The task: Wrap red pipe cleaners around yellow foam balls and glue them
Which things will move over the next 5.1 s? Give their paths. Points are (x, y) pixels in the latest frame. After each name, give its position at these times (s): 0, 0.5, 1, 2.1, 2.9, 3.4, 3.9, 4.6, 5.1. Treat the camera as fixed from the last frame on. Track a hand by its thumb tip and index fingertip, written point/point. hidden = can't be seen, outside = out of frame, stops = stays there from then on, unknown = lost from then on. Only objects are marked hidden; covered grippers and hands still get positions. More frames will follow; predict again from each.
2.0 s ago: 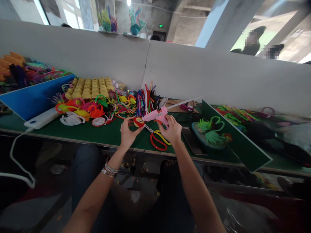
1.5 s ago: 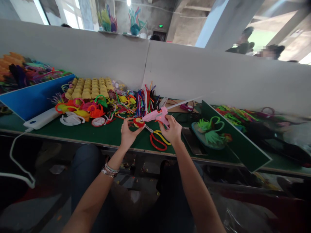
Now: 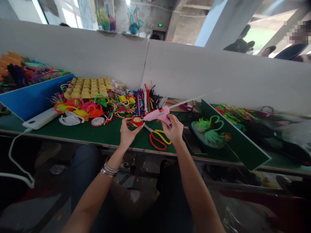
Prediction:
right hand: (163, 121)/(164, 117) (156, 121)/(163, 116) (157, 121)/(162, 116) (160, 121)/(164, 116) (162, 120)/(166, 116) (164, 119)/(167, 115) (162, 120)/(167, 115) (162, 119)/(166, 113) (164, 118)/(167, 113)

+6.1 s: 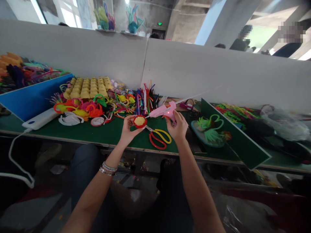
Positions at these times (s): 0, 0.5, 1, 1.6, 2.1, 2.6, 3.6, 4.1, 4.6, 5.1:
yellow foam ball with red wrapping: (140, 122) (140, 122) (140, 122) (140, 122) (138, 120) (123, 114) (128, 117) (127, 118) (127, 118) (139, 108)
pink hot glue gun: (166, 111) (166, 111) (167, 111) (167, 111) (169, 108) (165, 113) (160, 120) stops
left hand: (144, 128)/(134, 117) (144, 128)/(134, 117) (145, 129)/(135, 118) (145, 129)/(135, 117) (142, 126)/(132, 116) (129, 117)/(118, 115) (132, 119)/(123, 118) (132, 119)/(123, 118) (132, 119)/(123, 118) (142, 110)/(135, 108)

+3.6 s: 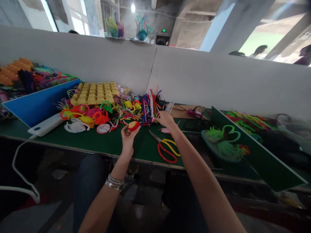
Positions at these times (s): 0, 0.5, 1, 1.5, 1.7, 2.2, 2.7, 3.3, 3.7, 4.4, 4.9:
yellow foam ball with red wrapping: (134, 126) (133, 126) (133, 126) (145, 116) (155, 106) (157, 109) (156, 109) (156, 109) (155, 109) (152, 108) (131, 103)
long red pipe cleaner: hidden hidden hidden hidden hidden hidden hidden hidden hidden (182, 131) (215, 95)
left hand: (139, 127)/(128, 126) (139, 127)/(129, 126) (138, 127)/(128, 126) (149, 119)/(141, 116) (158, 109)/(154, 106) (160, 110)/(157, 108) (159, 111)/(156, 109) (158, 111)/(155, 109) (158, 111)/(156, 110) (155, 109)/(153, 108) (132, 107)/(132, 105)
right hand: (156, 118)/(157, 116) (158, 121)/(160, 120) (157, 114)/(160, 119) (157, 120)/(157, 120) (156, 121)/(155, 120) (160, 119)/(160, 120) (158, 120)/(157, 120) (162, 118)/(160, 119) (165, 126)/(161, 125) (219, 148)/(206, 145) (239, 134)/(234, 127)

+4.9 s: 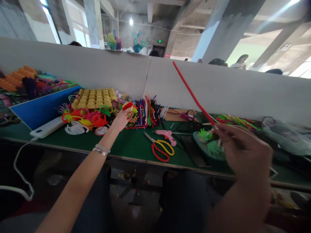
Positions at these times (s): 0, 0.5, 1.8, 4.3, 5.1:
yellow foam ball with red wrapping: (128, 107) (125, 119) (126, 122) (145, 136) (151, 147)
long red pipe cleaner: (195, 99) (146, 130) (153, 138) (133, 142) (150, 171)
left hand: (129, 110)/(128, 108) (124, 120)/(126, 118) (126, 123)/(127, 122) (144, 142)/(145, 130) (151, 158)/(153, 141)
right hand: (215, 130)/(211, 125) (165, 140)/(162, 140) (173, 145)/(169, 144) unknown

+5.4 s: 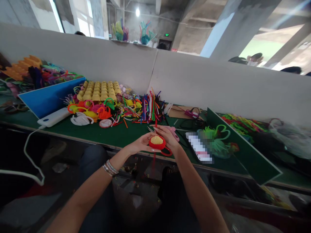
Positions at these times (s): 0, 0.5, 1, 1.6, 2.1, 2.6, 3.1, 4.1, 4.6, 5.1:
yellow foam ball with red wrapping: (157, 142) (146, 125) (147, 128) (148, 130) stops
long red pipe cleaner: (155, 157) (169, 153) (172, 155) (173, 157) (173, 157) (174, 159) (174, 159) (174, 160) (172, 161) (173, 163)
left hand: (156, 151)/(157, 137) (149, 130)/(144, 125) (151, 134)/(146, 127) (152, 135)/(146, 128) (152, 137)/(147, 129) (152, 138)/(146, 130) (151, 138)/(146, 131) (151, 138)/(146, 131) (150, 136)/(145, 129) (149, 136)/(144, 128)
right hand: (155, 130)/(153, 126) (161, 127)/(158, 124) (163, 123)/(159, 125) (161, 126)/(163, 134) (160, 126)/(161, 132) (156, 128)/(161, 135) (156, 128)/(160, 135) (156, 129)/(159, 135) stops

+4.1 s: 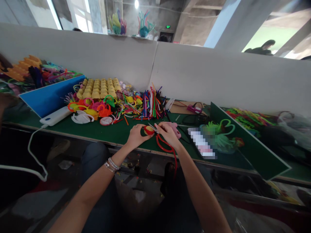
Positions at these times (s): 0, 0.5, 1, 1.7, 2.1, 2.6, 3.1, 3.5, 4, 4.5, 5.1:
long red pipe cleaner: (175, 157) (174, 157) (175, 159) (175, 163) (175, 163) (175, 164) (157, 136) stops
right hand: (156, 125)/(160, 131) (157, 125)/(159, 132) (159, 125)/(158, 131) (156, 127)/(156, 132) (155, 129)/(155, 133) (155, 129)/(154, 131) (152, 132)/(152, 134) (151, 132)/(152, 135) (151, 133)/(153, 137) (151, 134)/(153, 137) (154, 133)/(155, 136)

